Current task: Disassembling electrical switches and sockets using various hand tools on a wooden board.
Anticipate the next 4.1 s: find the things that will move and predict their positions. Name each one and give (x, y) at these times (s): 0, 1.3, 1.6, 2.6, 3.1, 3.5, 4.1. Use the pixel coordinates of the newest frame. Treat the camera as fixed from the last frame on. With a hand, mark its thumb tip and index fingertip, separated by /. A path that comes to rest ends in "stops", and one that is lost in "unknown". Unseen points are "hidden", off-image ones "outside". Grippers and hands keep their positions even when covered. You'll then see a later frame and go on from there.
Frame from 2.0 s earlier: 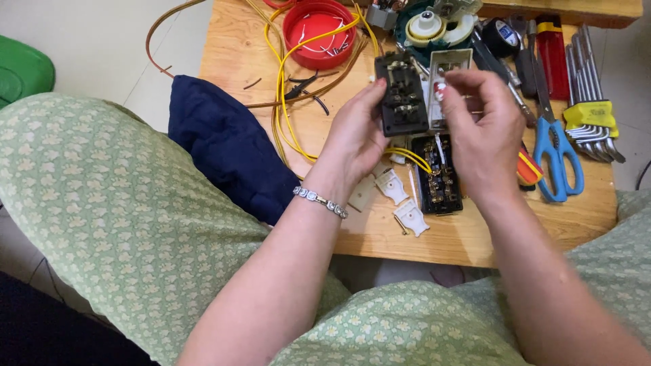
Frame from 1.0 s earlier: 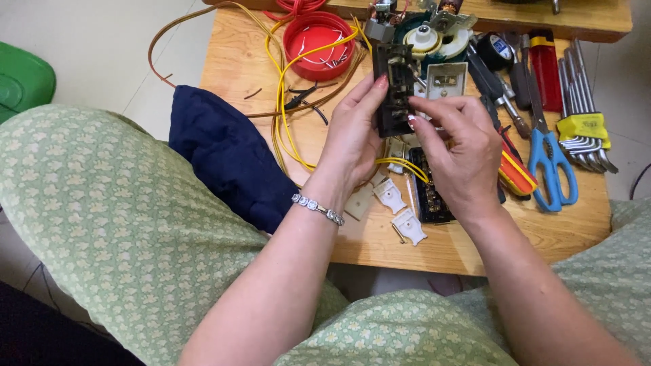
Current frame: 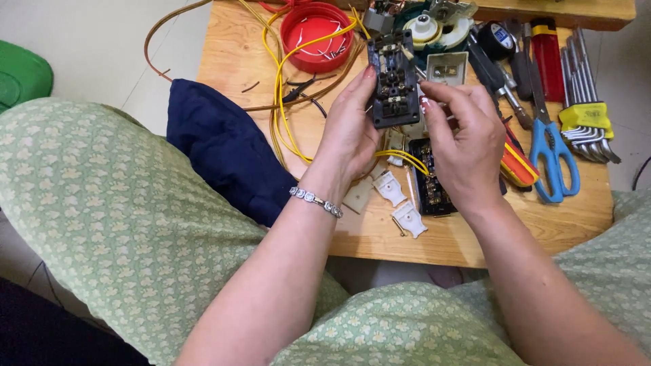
black socket base with dull contacts: (394, 80) (349, 74) (355, 77) (295, 54) (373, 64) (362, 64) (369, 50)
beige socket cover: (447, 71) (442, 94) (486, 69) (335, 98) (335, 98) (335, 98) hidden
small orange tester screwdriver: hidden (456, 163) (456, 163) (456, 163) (456, 163) (452, 164) (420, 99)
left hand: (370, 74)/(387, 63) (326, 71)/(333, 55) (343, 71)/(348, 56) (290, 58)/(285, 40) (349, 59)/(372, 59) (348, 63)/(363, 66) (363, 69)/(360, 51)
right hand: (429, 106)/(425, 87) (449, 115)/(470, 128) (506, 99)/(509, 105) (397, 117)/(401, 121) (460, 158)/(474, 172) (449, 175)/(462, 173) (443, 112)/(433, 121)

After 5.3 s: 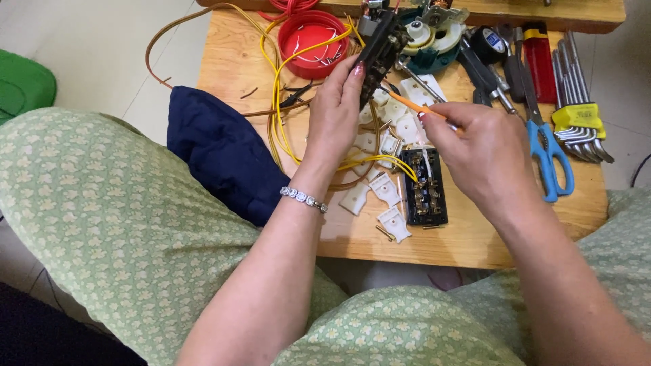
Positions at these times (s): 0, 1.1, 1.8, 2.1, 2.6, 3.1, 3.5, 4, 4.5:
black socket base with dull contacts: (376, 57) (378, 56) (388, 57) (361, 53) (333, 47) (324, 43) (308, 42) (314, 44) (313, 43)
small orange tester screwdriver: (420, 109) (416, 111) (415, 118) (423, 116) (445, 157) stops
large yellow and red screwdriver: (431, 93) (431, 93) (431, 93) (431, 93) (471, 127) (464, 117) (449, 122) stops
left hand: (358, 71)/(366, 58) (357, 73)/(363, 56) (364, 76)/(373, 59) (337, 63)/(341, 52) (301, 50)/(327, 48) (299, 54)/(319, 55) (292, 59)/(304, 55) stops
right hand: (433, 120)/(436, 110) (423, 123)/(420, 106) (417, 129)/(416, 123) (417, 121)/(413, 114) (472, 142)/(491, 122) (465, 138)/(482, 115) (469, 132)/(451, 119) stops

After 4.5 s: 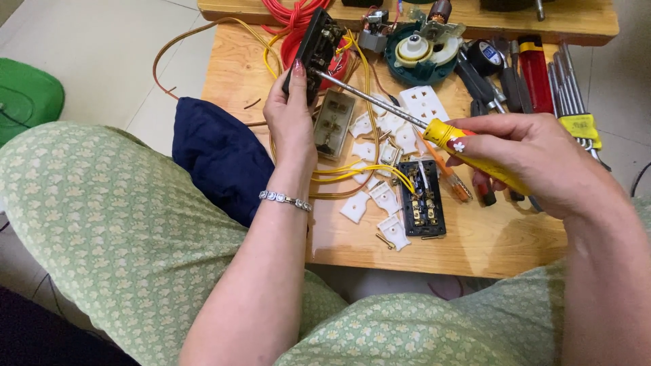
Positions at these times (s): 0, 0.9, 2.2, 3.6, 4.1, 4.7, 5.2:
black socket base with dull contacts: (313, 56) (312, 47) (312, 59) (324, 58) (329, 63) (332, 71) (367, 64)
large yellow and red screwdriver: (441, 133) (435, 145) (426, 143) (429, 156) (440, 158) (477, 145) (471, 161)
left hand: (297, 72)/(307, 68) (298, 67)/(305, 59) (298, 73)/(303, 71) (312, 72)/(316, 72) (316, 77)/(320, 77) (304, 73)/(327, 85) (350, 82)/(361, 74)
right hand: (464, 146)/(450, 132) (467, 141)/(444, 150) (435, 156)/(440, 143) (436, 168)/(421, 152) (446, 168)/(438, 182) (463, 164)/(467, 126) (453, 176)/(483, 145)

